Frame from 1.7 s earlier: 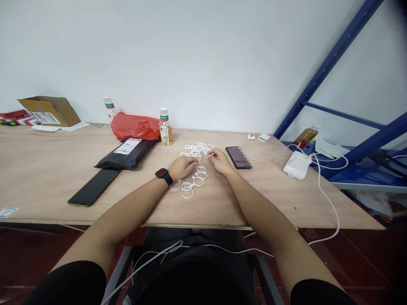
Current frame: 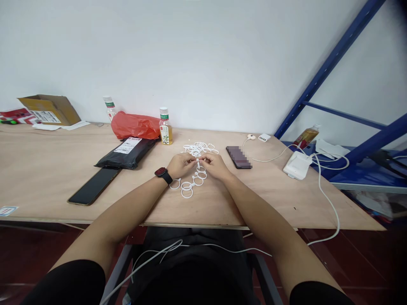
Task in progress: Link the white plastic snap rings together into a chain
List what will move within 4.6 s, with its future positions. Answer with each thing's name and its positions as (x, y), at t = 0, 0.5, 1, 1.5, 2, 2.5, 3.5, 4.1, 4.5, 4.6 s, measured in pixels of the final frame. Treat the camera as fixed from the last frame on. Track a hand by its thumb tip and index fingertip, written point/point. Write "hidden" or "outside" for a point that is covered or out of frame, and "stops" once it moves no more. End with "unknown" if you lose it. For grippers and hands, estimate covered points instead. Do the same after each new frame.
white plastic snap ring: hidden hidden hidden (208, 157) (200, 161) (198, 163) (197, 164) hidden hidden hidden
right hand: (200, 160)/(198, 161) (199, 162)/(199, 163) (205, 156)/(203, 153) (215, 161)/(207, 156) (204, 163)/(201, 161) (197, 160)/(196, 158) (199, 160)/(197, 161) (213, 156)/(209, 151) (215, 159)/(209, 157) (215, 160)/(209, 159)

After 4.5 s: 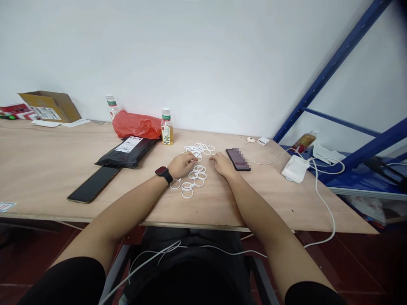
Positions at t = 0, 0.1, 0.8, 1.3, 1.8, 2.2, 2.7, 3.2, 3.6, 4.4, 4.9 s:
white plastic snap ring: (212, 160) (211, 161) (198, 161) (199, 161) (199, 162) (198, 165) hidden hidden hidden hidden hidden
white plastic snap ring: hidden hidden hidden hidden hidden hidden hidden (185, 159) (187, 156) (199, 156) (199, 158)
left hand: (195, 161)/(199, 161) (195, 160)/(198, 160) (197, 160)/(200, 160) (198, 160)/(200, 159) (199, 160)/(199, 161) (199, 160)/(197, 162) (190, 155)/(191, 154) (187, 161)/(186, 159) (185, 156)/(185, 156) (198, 162)/(200, 163) (198, 164)/(199, 160)
right hand: (215, 160)/(209, 158) (215, 161)/(209, 160) (199, 162)/(197, 159) (199, 160)/(198, 159) (199, 160)/(199, 160) (199, 160)/(199, 161) (206, 159)/(204, 159) (195, 170)/(192, 167) (197, 165)/(194, 163) (202, 159)/(199, 155) (202, 160)/(200, 159)

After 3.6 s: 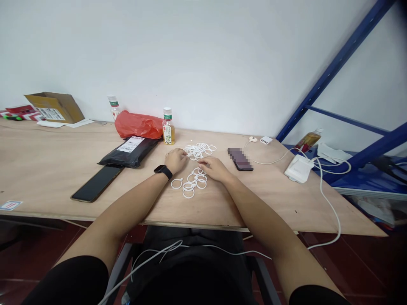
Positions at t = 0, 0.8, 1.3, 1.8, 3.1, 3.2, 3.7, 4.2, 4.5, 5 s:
white plastic snap ring: (188, 156) (201, 156) (201, 159) (199, 162) hidden hidden hidden hidden hidden hidden
white plastic snap ring: hidden hidden hidden hidden (187, 161) (187, 161) (199, 162) stops
left hand: (187, 156)/(187, 156) (199, 162)/(202, 163) (200, 164)/(201, 160) (200, 161)/(199, 162) (185, 159)/(184, 159) (185, 158)/(184, 157) (199, 162)/(200, 163) (200, 161)/(200, 160) (200, 161)/(199, 162) (194, 162)/(193, 157)
right hand: (199, 165)/(195, 163) (203, 159)/(200, 155) (204, 160)/(201, 159) (200, 162)/(199, 163) (201, 162)/(204, 166) (200, 162)/(203, 165) (202, 160)/(200, 161) (201, 160)/(201, 161) (201, 162)/(200, 163) (203, 160)/(202, 160)

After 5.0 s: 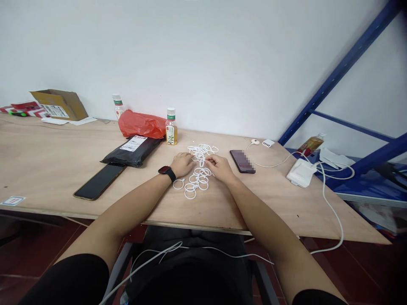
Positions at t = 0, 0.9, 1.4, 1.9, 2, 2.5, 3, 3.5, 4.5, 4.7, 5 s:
white plastic snap ring: hidden (194, 155) (205, 160) (205, 162) (205, 162) (203, 163) (203, 164) hidden hidden hidden hidden
left hand: (196, 163)/(195, 158) (195, 157)/(193, 159) (204, 167)/(204, 164) (205, 167)/(206, 163) (204, 164)/(205, 161) (203, 163)/(202, 163) (202, 163)/(201, 165) (192, 160)/(195, 156) (193, 161)/(193, 163) (194, 160)/(194, 161) (199, 162)/(199, 162)
right hand: (206, 161)/(204, 161) (203, 163)/(202, 163) (207, 158)/(203, 156) (207, 161)/(206, 161) (207, 161)/(206, 162) (205, 163)/(204, 163) (205, 164)/(204, 166) (210, 162)/(209, 163) (201, 168)/(199, 164) (200, 169)/(198, 167) (202, 164)/(200, 162)

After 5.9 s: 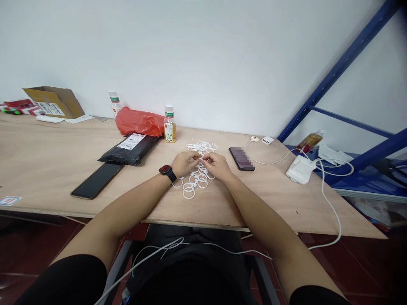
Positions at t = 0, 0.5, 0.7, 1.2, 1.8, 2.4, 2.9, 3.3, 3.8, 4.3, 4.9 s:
white plastic snap ring: hidden hidden hidden hidden hidden hidden hidden (195, 156) (198, 153) (201, 153) (203, 154)
right hand: (202, 160)/(201, 159) (204, 159)/(199, 159) (204, 160)/(200, 160) (206, 159)/(202, 159) (202, 159)/(199, 158) (205, 160)/(204, 160) (209, 160)/(208, 160) (204, 161)/(205, 163) (205, 158)/(204, 159) (206, 157)/(204, 151) (207, 156)/(206, 155)

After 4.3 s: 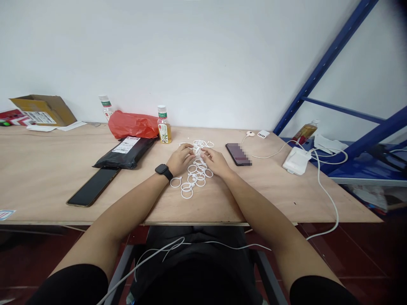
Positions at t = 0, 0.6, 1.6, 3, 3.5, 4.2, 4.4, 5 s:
left hand: (194, 155)/(194, 156) (197, 157)/(196, 158) (191, 150)/(194, 148) (197, 157)/(197, 156) stops
right hand: (203, 156)/(200, 149) (204, 155)/(203, 153) (207, 154)/(206, 157) (203, 155)/(201, 153) (201, 159)/(197, 157) stops

